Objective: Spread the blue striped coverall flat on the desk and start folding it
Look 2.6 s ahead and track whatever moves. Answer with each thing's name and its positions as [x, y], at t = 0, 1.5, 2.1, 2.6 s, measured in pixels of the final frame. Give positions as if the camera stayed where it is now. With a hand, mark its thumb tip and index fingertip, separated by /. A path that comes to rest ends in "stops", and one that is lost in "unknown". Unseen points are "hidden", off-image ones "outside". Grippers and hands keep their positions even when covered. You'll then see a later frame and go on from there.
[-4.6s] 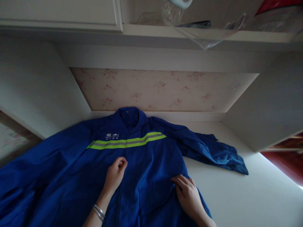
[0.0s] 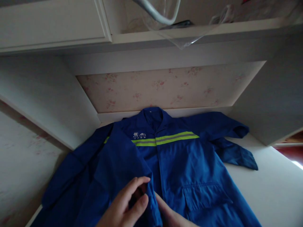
blue coverall with reflective stripe: [159, 172] [163, 166] [159, 168] [156, 168]
left hand: [139, 198]/[142, 179] [144, 163]/[142, 154] [121, 160]/[128, 157] [125, 191]/[126, 175]

